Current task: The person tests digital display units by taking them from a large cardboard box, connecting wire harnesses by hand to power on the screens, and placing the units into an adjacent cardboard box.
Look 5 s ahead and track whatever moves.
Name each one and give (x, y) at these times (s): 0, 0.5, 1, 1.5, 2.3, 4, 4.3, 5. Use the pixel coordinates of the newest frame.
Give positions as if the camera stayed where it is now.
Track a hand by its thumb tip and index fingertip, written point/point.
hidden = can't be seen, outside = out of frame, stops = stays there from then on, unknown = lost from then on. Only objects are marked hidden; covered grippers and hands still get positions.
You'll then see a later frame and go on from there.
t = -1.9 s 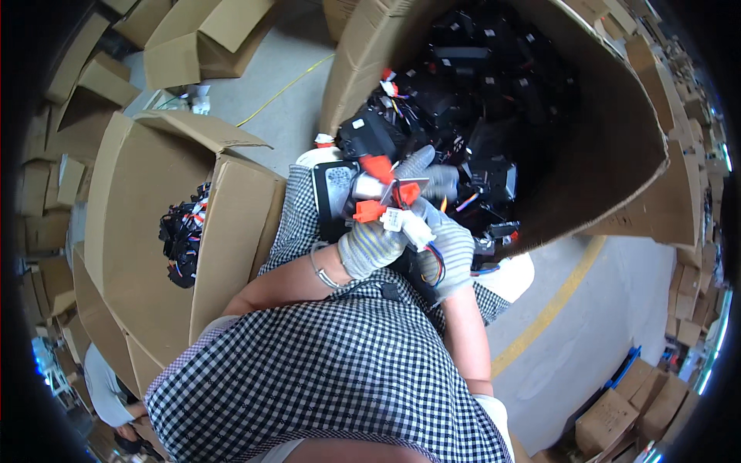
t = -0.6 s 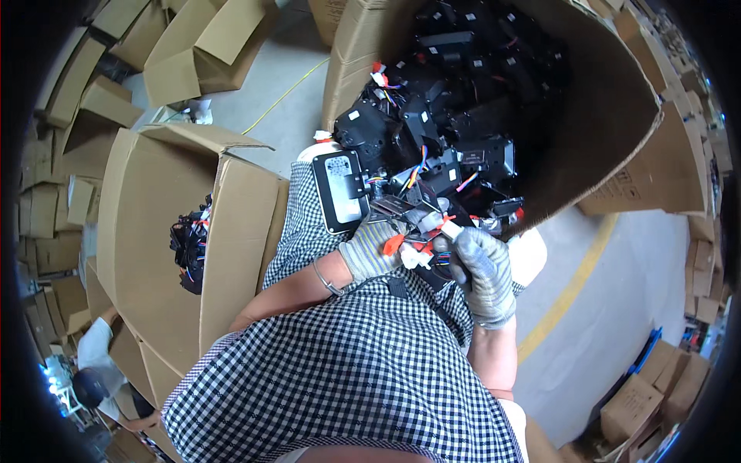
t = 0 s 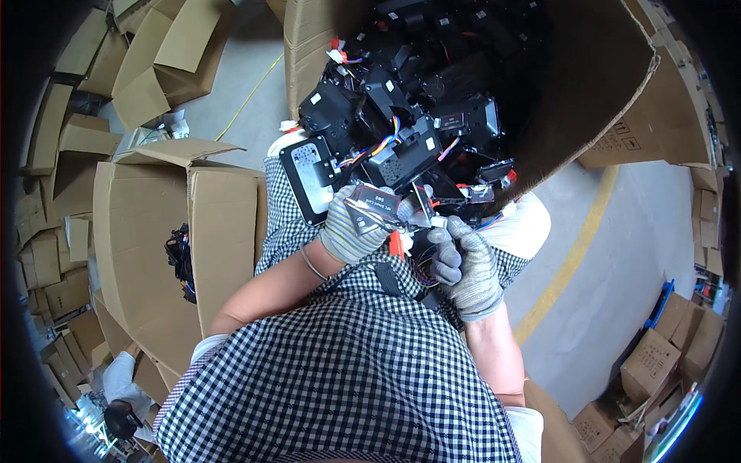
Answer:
bunch of black display units with red and white connectors: (388, 208) (391, 215) (387, 215) (389, 220) (390, 224) (371, 207) (324, 185) (242, 209)
test cable with white plug: (439, 222) (438, 235) (432, 237) (430, 242) (412, 240) (352, 115) (357, 216) hidden
left hand: (397, 218)/(405, 203) (404, 227)/(423, 203) (402, 221)/(409, 209) (406, 229)/(424, 208) (386, 248)/(384, 241) (383, 231)/(378, 223) (342, 207)/(344, 181) (245, 193)/(268, 175)
right hand: (457, 218)/(437, 233) (453, 235)/(447, 247) (446, 237)/(439, 251) (444, 239)/(435, 254) (429, 235)/(416, 249) (350, 122)/(347, 111) (381, 234)/(363, 226) (401, 208)/(384, 184)

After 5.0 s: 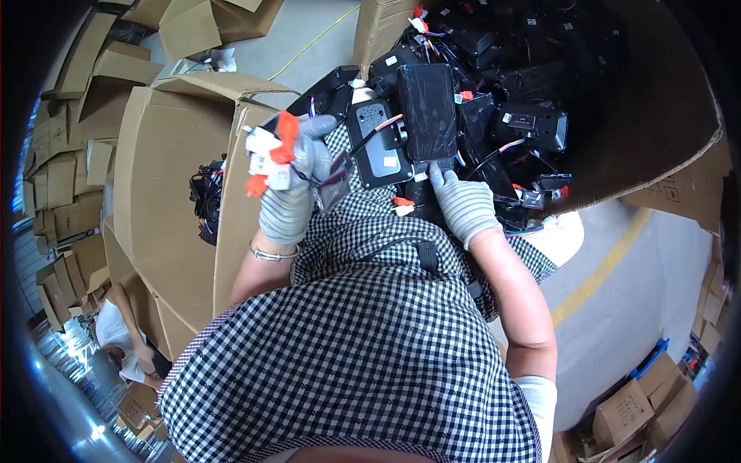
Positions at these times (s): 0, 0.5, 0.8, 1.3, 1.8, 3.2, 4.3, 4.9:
bunch of black display units with red and white connectors: (295, 156) (332, 157) (366, 152) (372, 144) (389, 158) (388, 172) (365, 208) (352, 206)
test cable with white plug: hidden hidden hidden (502, 160) (452, 180) (419, 188) (389, 223) (444, 194)
left hand: (305, 139)/(330, 125) (326, 178)/(336, 163) (370, 161)/(375, 141) (390, 159)/(392, 130) (380, 156)/(415, 154) (387, 177)/(398, 175) (364, 224)/(374, 212) (355, 210)/(367, 204)
right hand: (452, 193)/(440, 164) (456, 187)/(451, 159) (445, 167)/(454, 143) (512, 185)/(508, 154) (475, 171)/(457, 177) (436, 194)/(427, 197) (414, 234)/(405, 222) (459, 207)/(450, 202)

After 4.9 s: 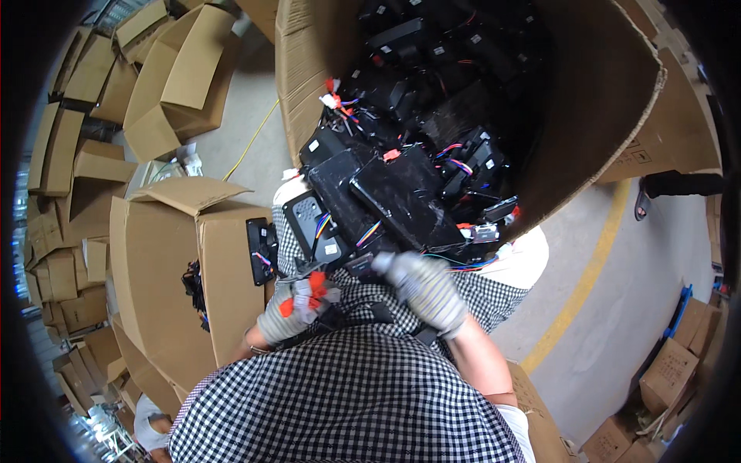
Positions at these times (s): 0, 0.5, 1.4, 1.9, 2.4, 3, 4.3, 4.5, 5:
bunch of black display units with red and white connectors: (310, 289) (311, 296) (237, 261) (282, 258) (301, 295) (320, 295) (126, 301) (170, 313) (197, 300)
test cable with white plug: (381, 263) (368, 273) (350, 288) (356, 259) (352, 312) (348, 314) (399, 225) (395, 178) (391, 185)
left hand: (312, 293)/(324, 283) (313, 278)/(325, 273) (275, 239)/(302, 209) (316, 256)/(318, 233) (301, 287)/(327, 268) (322, 319)/(334, 287) (75, 342)/(78, 340) (126, 289)/(134, 291) (200, 273)/(193, 263)
right hand: (397, 272)/(390, 268) (429, 168)/(433, 165) (358, 294)/(373, 292) (362, 269)/(360, 280) (361, 316)/(362, 334) (360, 324)/(354, 333) (396, 232)/(398, 244) (389, 176)/(401, 183) (392, 195)/(390, 208)

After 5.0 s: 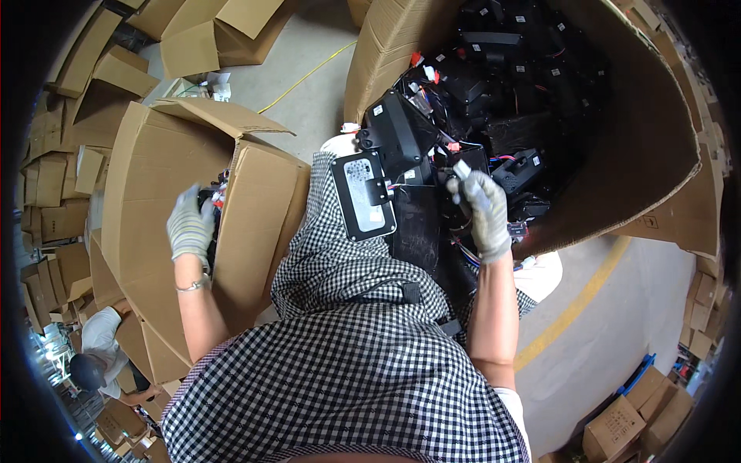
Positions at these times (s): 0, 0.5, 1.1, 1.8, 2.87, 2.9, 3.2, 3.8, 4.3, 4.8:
test cable with white plug: (462, 170) (411, 269) (379, 254) (405, 248) (391, 288) (392, 288) (414, 255) (539, 193) (518, 228) (494, 263)
black display unit with film-covered screen: (415, 226) (445, 218) (449, 216) (440, 220) (445, 226) (445, 226) (439, 218) (446, 245) hidden hidden
black display unit with glossy back: (364, 196) (364, 196) (364, 196) (364, 196) (364, 196) (364, 196) (364, 196) (414, 189) (426, 190) (426, 196)
left hand: (213, 202)/(206, 189) (414, 174)/(441, 181) (328, 152)/(343, 134) (374, 248)/(375, 249) (382, 267)/(369, 287) (383, 267)/(369, 288) (364, 291)/(360, 286) (357, 261)/(376, 262) (415, 256)/(429, 224) (402, 271)/(400, 265)
right hand: (462, 180)/(452, 192) (421, 276)/(425, 275) (393, 256)/(391, 254) (408, 261)/(408, 263) (399, 292)/(397, 293) (399, 292)/(397, 293) (435, 263)/(430, 263) (536, 207)/(525, 205) (392, 261)/(391, 250) (485, 269)/(471, 270)

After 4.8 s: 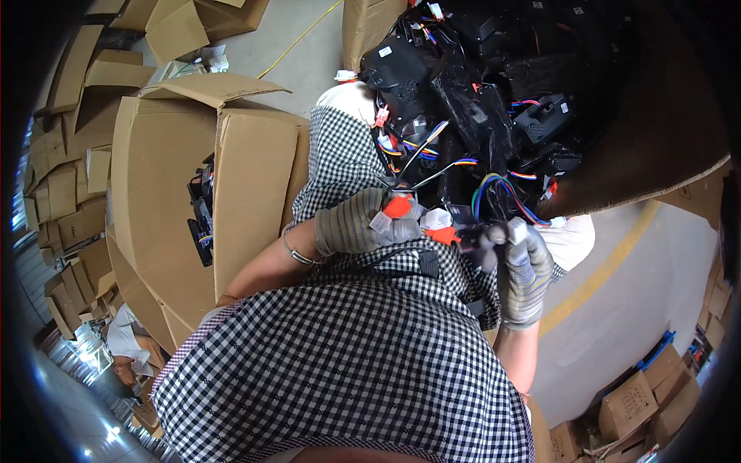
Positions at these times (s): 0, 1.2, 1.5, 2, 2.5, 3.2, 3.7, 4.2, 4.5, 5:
test cable with white plug: (516, 229) (419, 258) (424, 247) (494, 73) (420, 230) (413, 232) (412, 237) (411, 221) (409, 215) (409, 213)
black display unit with glossy back: (426, 150) (428, 132) (438, 138) (442, 137) (444, 137) (447, 147) (443, 153) (437, 142) (435, 139) (433, 136)
left hand: (411, 236)/(409, 229) (374, 263)/(375, 247) (380, 267)/(392, 249) (388, 246)/(397, 233) (388, 246)/(396, 235) (384, 245)/(392, 236) (379, 243)/(391, 233) (374, 225)/(394, 220) (373, 216)/(392, 211) (372, 213)/(389, 206)
right hand: (506, 237)/(490, 236) (423, 258)/(425, 257) (432, 243)/(430, 244) (498, 82)/(490, 90) (436, 235)/(439, 234) (423, 236)/(421, 237) (421, 239)/(418, 239) (414, 221)/(417, 223) (413, 215)/(416, 218) unknown

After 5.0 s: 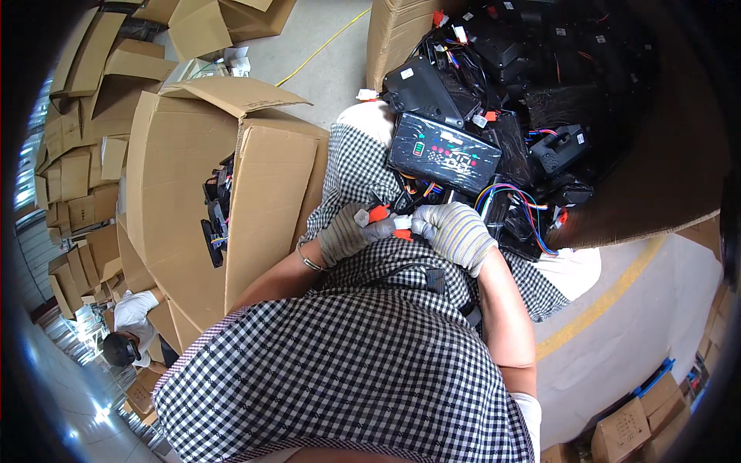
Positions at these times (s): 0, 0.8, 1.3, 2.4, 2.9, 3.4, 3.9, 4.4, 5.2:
test cable with white plug: (416, 227) (417, 226) hidden hidden hidden (403, 206) (470, 145) (466, 129) hidden
black display unit with glossy back: (445, 153) (448, 154) (449, 153) (435, 122) (452, 137) (434, 146) (424, 141) (425, 145) (450, 191)
black display unit with colored wires: hidden hidden hidden hidden hidden hidden hidden (504, 137) (598, 149)
left hand: (381, 224)/(398, 219) (383, 231)/(399, 226) (382, 229)/(397, 225) (409, 124)/(403, 124) (423, 199)/(417, 194) (382, 207)/(376, 214) (377, 198)/(373, 201) (402, 169)/(403, 168) (490, 212)/(501, 202)

